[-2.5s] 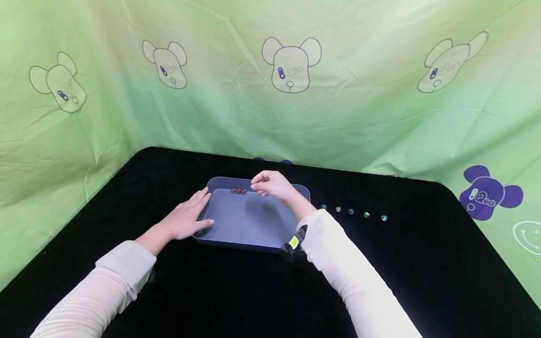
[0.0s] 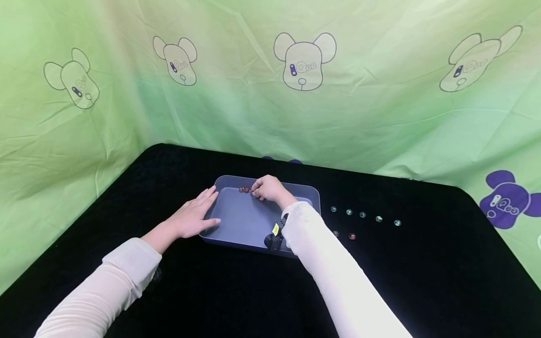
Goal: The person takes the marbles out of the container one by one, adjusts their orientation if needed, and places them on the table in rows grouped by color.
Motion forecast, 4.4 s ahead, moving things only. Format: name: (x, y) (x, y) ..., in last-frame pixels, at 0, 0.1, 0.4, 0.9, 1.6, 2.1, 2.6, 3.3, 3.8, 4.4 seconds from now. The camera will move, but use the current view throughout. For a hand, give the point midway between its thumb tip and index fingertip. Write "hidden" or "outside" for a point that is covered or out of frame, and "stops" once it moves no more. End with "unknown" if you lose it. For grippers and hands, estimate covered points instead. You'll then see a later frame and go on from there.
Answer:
dark red glass marble: (252, 192) (252, 192) (251, 192) (251, 192) (257, 192) (263, 196) (273, 204) (293, 218) (314, 223) (342, 233)
right hand: (267, 193) (267, 193) (268, 195) (269, 198) (271, 192) (276, 196) (286, 206) (307, 219) (329, 225) (359, 235)

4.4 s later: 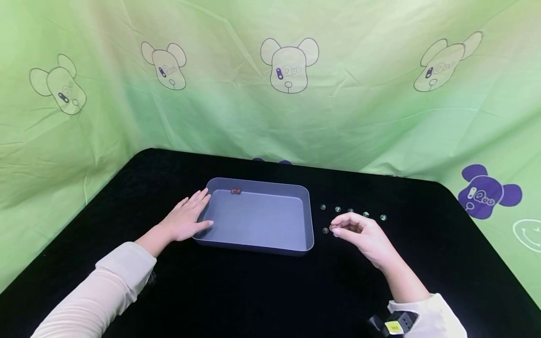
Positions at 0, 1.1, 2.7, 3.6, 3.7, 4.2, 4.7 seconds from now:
dark red glass marble: (331, 227) (355, 235) stops
right hand: (347, 229) (369, 236) (369, 231) (372, 231) (369, 233) (348, 236) (334, 231)

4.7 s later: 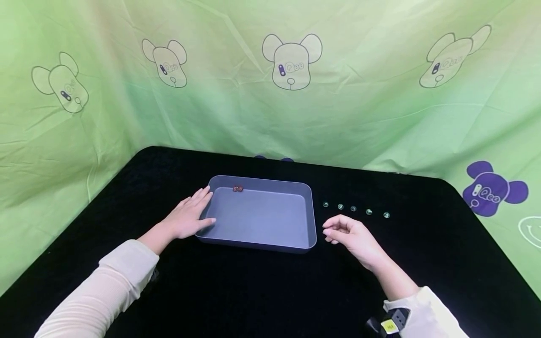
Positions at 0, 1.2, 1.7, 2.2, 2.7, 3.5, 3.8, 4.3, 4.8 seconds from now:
right hand: (338, 229) (293, 208) (282, 200) (275, 195) (270, 190) (265, 178) (263, 178) (261, 182) (256, 190)

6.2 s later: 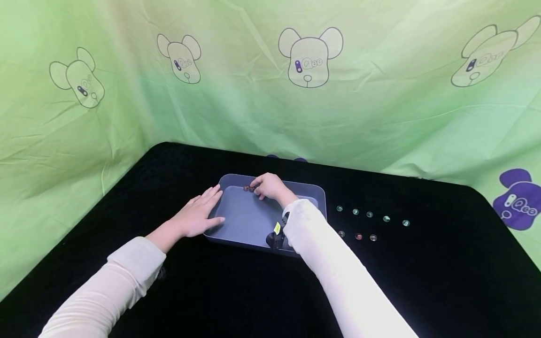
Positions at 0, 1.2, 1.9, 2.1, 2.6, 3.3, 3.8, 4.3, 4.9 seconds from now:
bright red glass marble: (251, 189) (251, 190) (253, 187) (257, 187) (271, 197) (293, 215) (307, 221) (327, 230) (348, 239)
right hand: (267, 190) (268, 192) (268, 188) (272, 187) (285, 198) (307, 215) (322, 221) (342, 230) (365, 240)

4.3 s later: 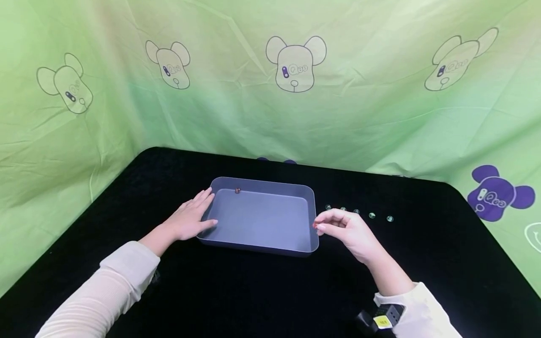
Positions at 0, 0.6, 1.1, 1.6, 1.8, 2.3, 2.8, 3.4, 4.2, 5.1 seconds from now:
bright red glass marble: (315, 225) (335, 233) (349, 242) (366, 241) (369, 241) (377, 239) (379, 235) stops
right hand: (330, 225) (351, 234) (366, 242) (383, 241) (385, 241) (392, 238) (392, 235) (391, 233) (392, 233) (390, 242)

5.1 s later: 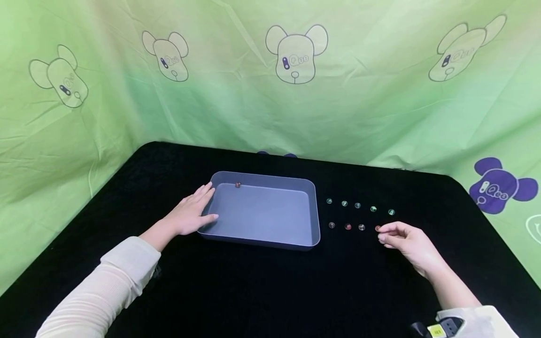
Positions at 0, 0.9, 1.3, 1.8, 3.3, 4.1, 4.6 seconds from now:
right hand: (391, 236) (355, 239) (344, 236) (326, 227) (284, 191) (274, 179) (269, 173)

